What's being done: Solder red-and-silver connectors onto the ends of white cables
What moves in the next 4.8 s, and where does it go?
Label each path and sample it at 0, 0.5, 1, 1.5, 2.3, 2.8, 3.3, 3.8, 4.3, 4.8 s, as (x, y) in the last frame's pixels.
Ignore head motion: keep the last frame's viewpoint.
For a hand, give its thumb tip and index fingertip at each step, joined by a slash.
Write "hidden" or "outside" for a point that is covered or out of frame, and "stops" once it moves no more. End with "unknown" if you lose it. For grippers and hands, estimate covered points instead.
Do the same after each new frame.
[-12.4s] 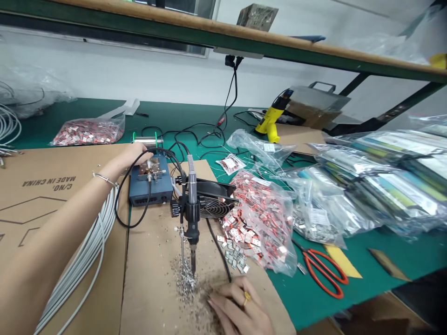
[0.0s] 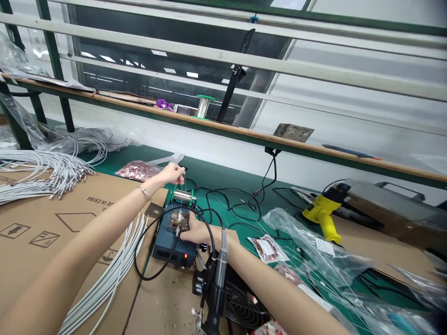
thin silver solder wire: (183, 184) (188, 181) (190, 172) (166, 187) (133, 235) (93, 255) (126, 232) (149, 215) hidden hidden
left hand: (188, 170)/(186, 175) (193, 167)/(191, 170) (194, 156)/(190, 160) (161, 182)/(156, 190) (112, 246)/(108, 259) (52, 277)/(47, 293) (45, 268)/(44, 273) (138, 221)/(132, 235) (143, 190)/(140, 192) (152, 148)/(155, 149)
right hand: (176, 229)/(178, 219) (176, 232)/(180, 220) (177, 230)/(179, 223) (188, 226)/(188, 217) (160, 219)/(161, 220) (169, 207)/(168, 212) (164, 212)/(165, 214) (163, 213)/(167, 214) (157, 205)/(161, 204) (173, 204)/(174, 204)

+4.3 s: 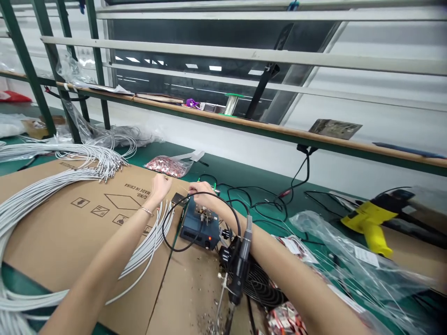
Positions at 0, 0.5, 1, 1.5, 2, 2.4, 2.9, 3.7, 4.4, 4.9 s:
thin silver solder wire: hidden hidden hidden hidden hidden (199, 190) (195, 183) (210, 191) stops
left hand: (172, 179)/(169, 181) (184, 142)/(186, 143) (317, 201)/(323, 191) (206, 175)/(199, 180) (197, 203)/(191, 203) (200, 192)/(191, 193) (188, 180)/(179, 184) (213, 187)/(208, 190) stops
right hand: (185, 193)/(188, 193) (199, 193)/(200, 194) (286, 241)/(268, 227) (316, 235)/(299, 223) (229, 216)/(223, 215) (199, 193)/(204, 199) (202, 187)/(207, 192) (222, 218)/(219, 209) (217, 219)/(216, 210) (216, 221)/(214, 210)

